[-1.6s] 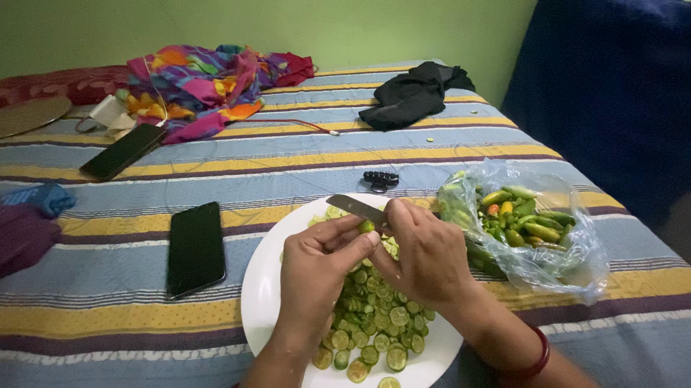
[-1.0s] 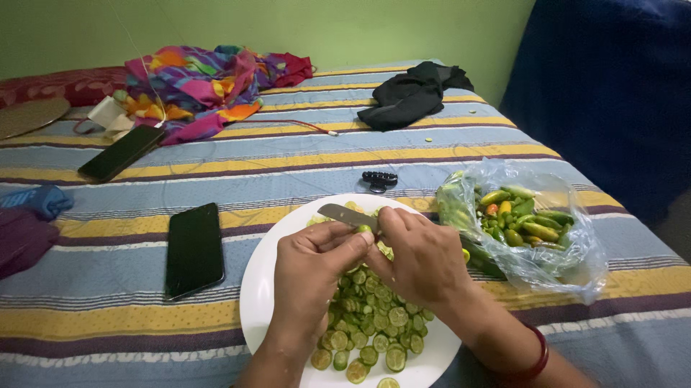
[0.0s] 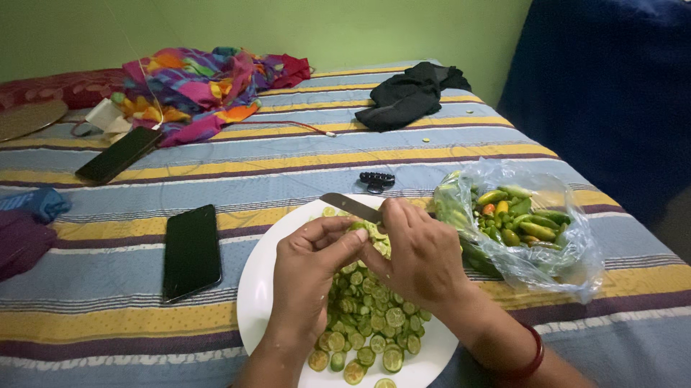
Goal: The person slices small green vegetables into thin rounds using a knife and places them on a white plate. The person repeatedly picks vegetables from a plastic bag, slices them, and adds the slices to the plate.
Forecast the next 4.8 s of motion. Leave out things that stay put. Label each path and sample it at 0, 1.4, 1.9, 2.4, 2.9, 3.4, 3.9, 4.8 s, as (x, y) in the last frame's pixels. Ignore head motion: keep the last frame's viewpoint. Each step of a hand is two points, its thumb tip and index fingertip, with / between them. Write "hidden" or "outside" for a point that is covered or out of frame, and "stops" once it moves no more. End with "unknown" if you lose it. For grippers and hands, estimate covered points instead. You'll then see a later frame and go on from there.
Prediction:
small knife with yellow-green handle: (365, 212) (352, 234) (361, 218) (369, 221) (461, 163) (463, 186) (451, 193) (417, 169)
left hand: (357, 235)/(360, 224) (362, 241)/(360, 234) (351, 230)/(351, 222) (352, 232)/(361, 235) (363, 243)/(362, 227) (360, 236)/(361, 228) (357, 236)/(358, 228) (366, 237)/(362, 196)
right hand: (359, 239)/(388, 225) (361, 249)/(374, 239) (356, 247)/(381, 228) (371, 235)/(370, 222) (453, 189)/(471, 192) (473, 211)/(475, 205) (476, 210)/(468, 206) (413, 213)/(405, 200)

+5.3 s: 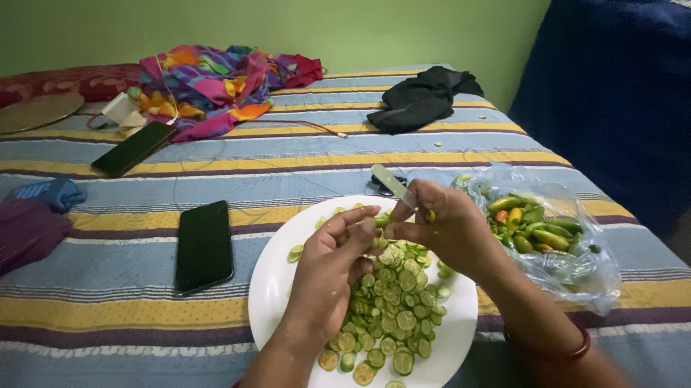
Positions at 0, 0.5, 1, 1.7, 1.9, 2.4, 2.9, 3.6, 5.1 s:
small knife with yellow-green handle: (402, 193) (401, 187) (382, 219) (471, 148) (508, 156) (401, 191) (385, 219) stops
slender green ivy gourd: (379, 222) (371, 222) (376, 234) (359, 217) (353, 213) (363, 224) (381, 233) stops
plump light green ivy gourd: (378, 244) (338, 237) (363, 257) (342, 262) (338, 259) (345, 266) (357, 274) stops
left hand: (368, 228)/(377, 216) (366, 230)/(367, 213) (366, 224)/(377, 236) (343, 215)/(366, 230) (342, 213)/(357, 224) (355, 218)/(371, 216) (372, 225)/(387, 232) (371, 228)/(387, 231) (371, 230)/(386, 240)
right hand: (389, 234)/(403, 220) (394, 217)/(393, 216) (378, 243)/(401, 230) (463, 168)/(487, 175) (513, 151)/(522, 189) (394, 228)/(417, 217) (376, 250)/(407, 231) (374, 249)/(407, 232) (375, 255)/(409, 244)

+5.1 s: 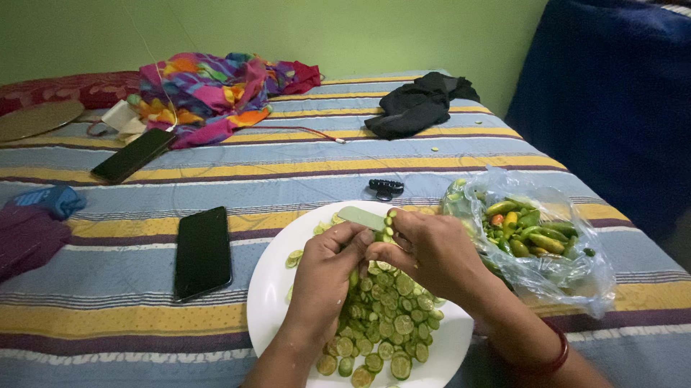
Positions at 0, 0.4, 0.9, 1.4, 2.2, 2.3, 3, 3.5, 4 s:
left hand: (368, 233)/(383, 243) (362, 238)/(372, 229) (366, 235)/(376, 222) (367, 239)/(375, 233) stops
right hand: (372, 258)/(406, 246) (376, 244)/(405, 248) (371, 248)/(401, 237) (373, 247)/(403, 243) (373, 251)/(399, 241) (373, 248)/(397, 244) (372, 251)/(400, 246) stops

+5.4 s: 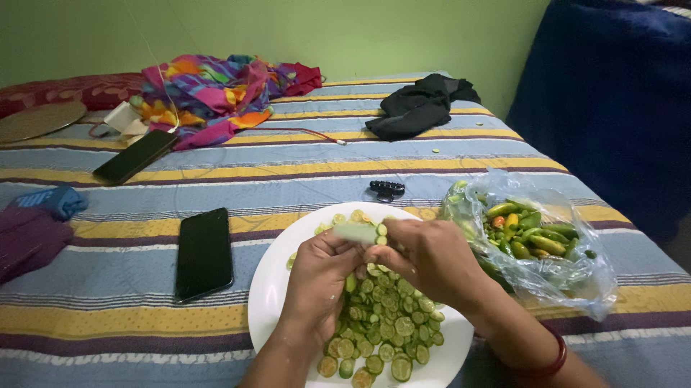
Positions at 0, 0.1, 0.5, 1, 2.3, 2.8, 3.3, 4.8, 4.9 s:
small knife with yellow-green handle: (370, 234) (369, 237) (379, 216) (373, 225) (374, 226) (370, 235) (371, 229) (365, 237) (365, 237)
left hand: (368, 245)/(375, 238) (367, 244)/(374, 239) (366, 239)/(370, 228) (367, 243)/(373, 237) (369, 239)/(355, 233) (368, 240)/(362, 222) stops
right hand: (369, 256)/(395, 246) (369, 256)/(396, 246) (372, 257)/(400, 230) (370, 256)/(396, 236) (370, 260)/(395, 240) (372, 253)/(399, 248) (369, 259)/(397, 246) (366, 253)/(395, 255) (368, 253)/(396, 257)

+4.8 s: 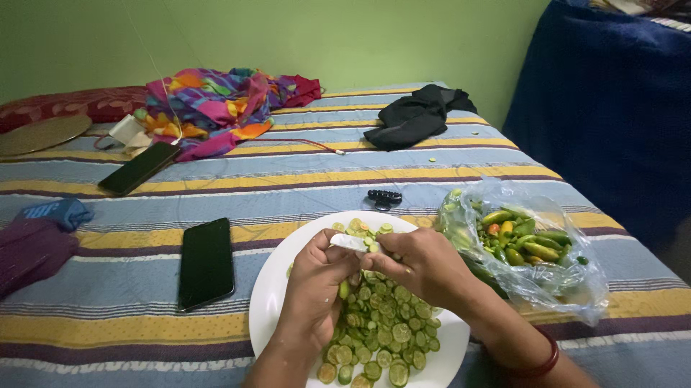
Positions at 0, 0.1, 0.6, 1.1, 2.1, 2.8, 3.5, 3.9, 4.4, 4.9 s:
small knife with yellow-green handle: (363, 245) (363, 245) (370, 229) (379, 236) (369, 227) (372, 217) (368, 242) (383, 225) (511, 152) (384, 222)
plump light green ivy gourd: (343, 289) (343, 289) (340, 285) (341, 287) hidden hidden (332, 262) (326, 264) (318, 268) (351, 236)
left hand: (364, 256)/(357, 233) (362, 256)/(356, 234) (354, 244)/(338, 241) (358, 245)/(340, 242) (337, 235)/(328, 220) (343, 248)/(357, 237) (358, 246)/(346, 235) (352, 238)/(345, 232) (301, 223)/(318, 229) (339, 230)/(340, 228)
right hand: (364, 261)/(392, 263) (365, 261)/(393, 264) (368, 252)/(388, 237) (367, 262)/(375, 237) (378, 248)/(371, 217) (372, 250)/(371, 190) (376, 258)/(373, 239) (391, 232)/(392, 226) (492, 156)/(501, 165) (375, 252)/(393, 228)

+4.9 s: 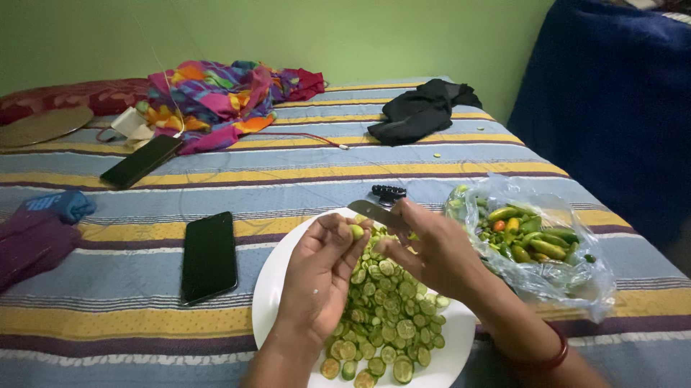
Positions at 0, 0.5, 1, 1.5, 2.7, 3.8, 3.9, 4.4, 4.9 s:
small knife with yellow-green handle: (389, 218) (389, 222) (386, 228) (387, 226) (516, 154) (385, 225) (385, 226) (377, 225) (382, 215)
plump light green ivy gourd: (355, 232) (373, 234) (379, 242) (380, 241) (351, 224) (381, 242) (381, 242) (371, 238) (365, 234)
left hand: (343, 225)/(344, 224) (367, 241)/(374, 224) (370, 236)/(384, 245) (370, 241)/(382, 236) (337, 221)/(356, 217) (374, 243)/(390, 230) (372, 245)/(388, 232) (368, 241)/(381, 238) (357, 242)/(368, 227)
right hand: (380, 248)/(398, 223) (381, 251)/(404, 231) (381, 257)/(402, 230) (377, 257)/(407, 235) (506, 191)/(519, 176) (382, 259)/(409, 240) (382, 257)/(408, 241) (374, 246)/(404, 248) (374, 250)/(400, 228)

